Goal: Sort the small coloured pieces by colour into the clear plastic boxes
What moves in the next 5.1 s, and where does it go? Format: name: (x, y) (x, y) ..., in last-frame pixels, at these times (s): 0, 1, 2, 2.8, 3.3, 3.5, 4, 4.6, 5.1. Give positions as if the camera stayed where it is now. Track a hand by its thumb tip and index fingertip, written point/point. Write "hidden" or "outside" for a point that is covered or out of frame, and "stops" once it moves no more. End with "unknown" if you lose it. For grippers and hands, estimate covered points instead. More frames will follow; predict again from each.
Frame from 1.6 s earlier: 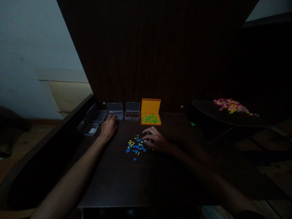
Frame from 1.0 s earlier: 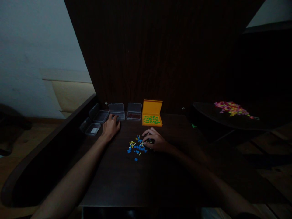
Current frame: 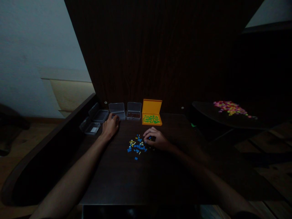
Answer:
clear plastic hinged box: (117, 113) (117, 113) (117, 113) (150, 122) (150, 121) (147, 121) (129, 112) (124, 112) (127, 113)
left hand: (119, 120)/(119, 119) (120, 120)/(117, 115) (117, 118)/(118, 118) (144, 134)/(147, 131) (142, 127)/(136, 113) (141, 129)/(138, 113) (128, 121)/(119, 108) (123, 119)/(114, 108) (128, 121)/(117, 108)
right hand: (144, 141)/(145, 141) (147, 118)/(146, 119) (154, 131)/(153, 132) (150, 137)/(153, 124) (154, 130)/(153, 122) (151, 132)/(149, 123) (151, 133)/(147, 132) (151, 135)/(148, 134) (151, 135)/(149, 136)

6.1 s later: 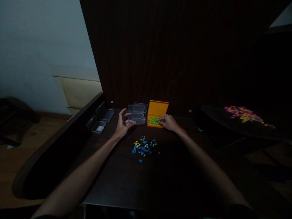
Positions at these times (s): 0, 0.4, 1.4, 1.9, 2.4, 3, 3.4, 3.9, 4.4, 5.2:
clear plastic hinged box: (136, 116) (136, 116) (137, 116) (139, 118) (139, 117) (139, 117) (140, 117) (141, 120) stops
small blue piece: (154, 141) (154, 141) (154, 141) (154, 141) (154, 141) (156, 140) (158, 138) (152, 130) (147, 122) (147, 123)
left hand: (135, 123)/(126, 109) (135, 123)/(126, 109) (134, 123)/(127, 110) (137, 127)/(129, 115) (138, 127)/(133, 111) (139, 127)/(134, 111) (139, 128)/(135, 112) (140, 129)/(136, 114) stops
right hand: (159, 121)/(157, 122) (162, 123)/(159, 123) (163, 122)/(159, 122) (158, 141)/(153, 139) (158, 143)/(154, 143) (158, 141)/(155, 140) (159, 139)/(158, 138) (152, 127)/(151, 126) (149, 123)/(147, 122) (152, 145)/(151, 146)

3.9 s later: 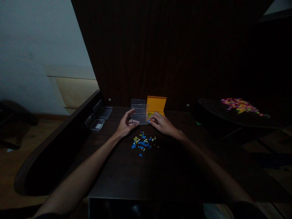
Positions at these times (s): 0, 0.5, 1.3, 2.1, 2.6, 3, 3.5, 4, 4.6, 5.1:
clear plastic hinged box: (139, 116) (140, 116) (141, 116) (141, 116) (141, 116) (141, 116) (141, 116) (141, 116) (147, 118) (150, 120)
small blue piece: (151, 125) (145, 118) (145, 118) (145, 119) (145, 119) (145, 119) (145, 119) (145, 119) hidden hidden
left hand: (139, 125)/(135, 110) (140, 126)/(136, 111) (140, 125)/(136, 111) (140, 125)/(136, 111) (140, 125)/(136, 111) (140, 125)/(136, 111) (140, 125)/(136, 111) (140, 125)/(137, 112) (145, 128)/(142, 112) (149, 130)/(144, 113)
right hand: (150, 122)/(149, 121) (148, 118)/(145, 118) (152, 140)/(150, 140) (154, 139)/(151, 140) (154, 140)/(151, 140) (153, 141)/(152, 141) (152, 143)/(149, 142) (150, 141)/(149, 141) (150, 123)/(149, 123) (152, 122)/(150, 123)

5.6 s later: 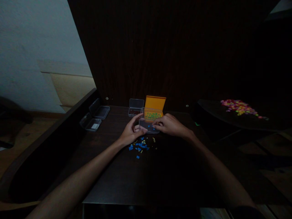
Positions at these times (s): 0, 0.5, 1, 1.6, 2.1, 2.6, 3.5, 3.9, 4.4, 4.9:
clear plastic hinged box: (149, 122) (150, 123) (150, 123) (150, 123) (150, 123) (150, 123) (141, 117) stops
left hand: (147, 132)/(143, 114) (148, 134)/(145, 115) (149, 133)/(145, 115) (149, 133)/(145, 115) (148, 134)/(145, 115) (148, 133)/(145, 115) (139, 126)/(135, 111) stops
right hand: (155, 126)/(151, 126) (157, 131)/(155, 131) (153, 129)/(153, 129) (154, 130)/(150, 129) (151, 128)/(150, 127) (151, 125)/(148, 124) (146, 138)/(143, 139) (147, 138)/(144, 137) (147, 137)/(144, 138) (146, 140)/(145, 140)

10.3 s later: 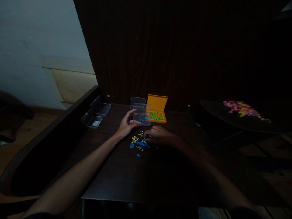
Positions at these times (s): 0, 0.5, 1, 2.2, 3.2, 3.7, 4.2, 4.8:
clear plastic hinged box: (142, 116) (142, 116) (143, 116) (149, 120) (141, 113) stops
left hand: (140, 124)/(136, 110) (140, 124)/(136, 110) (140, 125)/(137, 110) (145, 129)/(144, 113) (139, 123)/(136, 109) stops
right hand: (147, 140)/(145, 140) (146, 141)/(145, 137) (150, 134)/(148, 131) (157, 127)/(153, 129) (149, 132)/(146, 133) (147, 137)/(144, 138) (144, 136)/(141, 135) (148, 137)/(143, 137)

